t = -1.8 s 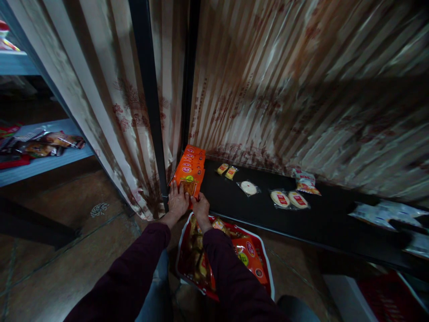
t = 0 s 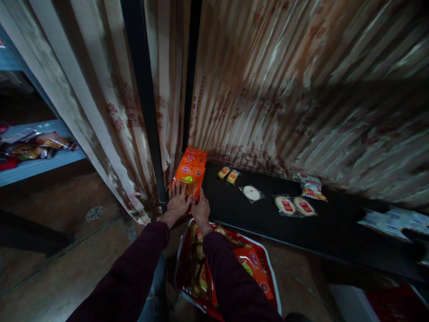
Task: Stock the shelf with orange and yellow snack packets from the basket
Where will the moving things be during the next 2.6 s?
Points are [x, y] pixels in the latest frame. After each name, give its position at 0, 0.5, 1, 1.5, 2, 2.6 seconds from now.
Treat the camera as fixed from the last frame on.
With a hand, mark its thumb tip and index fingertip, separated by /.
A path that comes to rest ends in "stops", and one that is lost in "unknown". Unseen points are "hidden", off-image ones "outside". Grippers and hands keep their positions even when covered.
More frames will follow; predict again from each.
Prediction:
left hand: [189, 196]/[184, 183] [189, 195]/[185, 182] [191, 195]/[189, 183] [193, 197]/[193, 185] [204, 224]/[210, 215] [217, 263]/[224, 249]
right hand: [194, 198]/[200, 188] [195, 199]/[197, 187] [196, 200]/[197, 187] [201, 209]/[200, 197] [208, 225]/[202, 214] [224, 265]/[217, 253]

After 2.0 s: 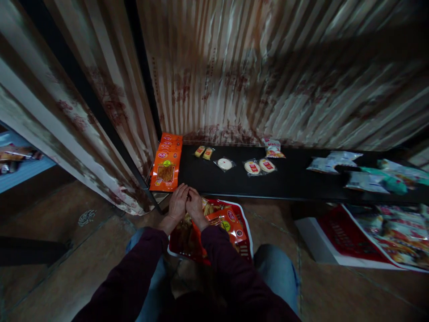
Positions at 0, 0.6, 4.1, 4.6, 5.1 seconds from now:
orange snack packet: [223, 228] [223, 228] [209, 228] [207, 227] [204, 224]
left hand: [185, 197]/[189, 189] [201, 225]/[207, 213] unknown
right hand: [189, 198]/[183, 190] [208, 225]/[201, 218] [213, 233]/[212, 229] [212, 233]/[210, 230] [204, 232]/[203, 224]

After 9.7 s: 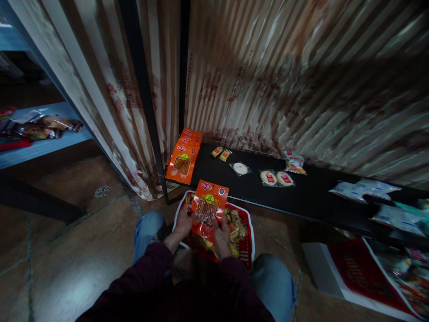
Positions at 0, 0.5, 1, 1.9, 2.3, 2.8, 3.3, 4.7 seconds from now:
orange snack packet: [207, 210] [201, 200] [194, 189] [185, 174] [185, 170] [183, 166] stops
left hand: [196, 214]/[195, 210] [192, 204]/[190, 201] [183, 192]/[182, 188] unknown
right hand: [213, 216]/[213, 210] [207, 204]/[206, 199] [201, 192]/[199, 191] [193, 178]/[193, 174] [192, 175]/[195, 169] [192, 172]/[195, 166] [192, 172]/[195, 166] [193, 161]/[199, 157]

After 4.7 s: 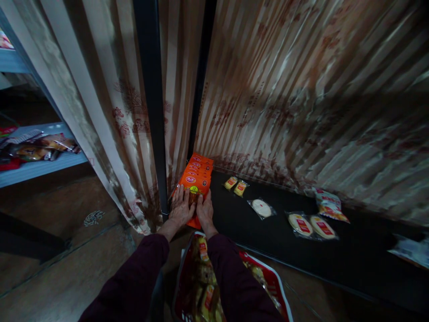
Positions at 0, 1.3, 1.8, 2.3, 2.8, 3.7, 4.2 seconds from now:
right hand: [202, 195]/[209, 190] [204, 186]/[211, 182] [200, 194]/[210, 188] [200, 197]/[207, 190] [200, 192]/[208, 189] [203, 190]/[206, 187] [205, 206]/[208, 199]

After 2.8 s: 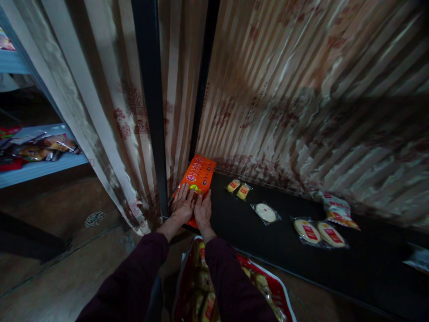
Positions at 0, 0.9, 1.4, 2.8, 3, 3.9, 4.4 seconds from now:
left hand: [193, 200]/[193, 190] [195, 203]/[194, 191] [198, 203]/[197, 192] [204, 302]/[207, 279] [205, 303]/[209, 286] [218, 287]/[218, 295] [217, 285]/[214, 289]
right hand: [202, 195]/[210, 192] [204, 193]/[208, 190] [207, 210]/[209, 202] [218, 306]/[212, 282] [221, 314]/[212, 287] [227, 312]/[223, 299] unknown

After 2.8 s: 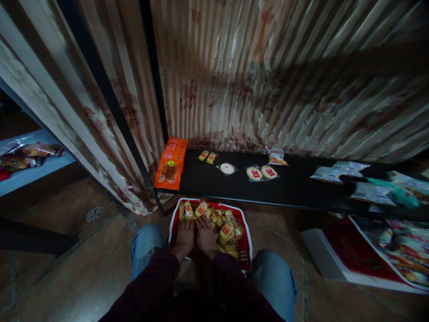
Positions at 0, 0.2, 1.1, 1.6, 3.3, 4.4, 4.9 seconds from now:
small yellow snack packet: hidden hidden [198, 230] [199, 229] [203, 214] [203, 205] [202, 206]
left hand: [190, 232]/[192, 221] [190, 232]/[193, 224] [196, 219]/[197, 225] [196, 219]/[196, 223] unknown
right hand: [199, 231]/[194, 220] [201, 234]/[195, 223] [203, 230]/[202, 227] unknown

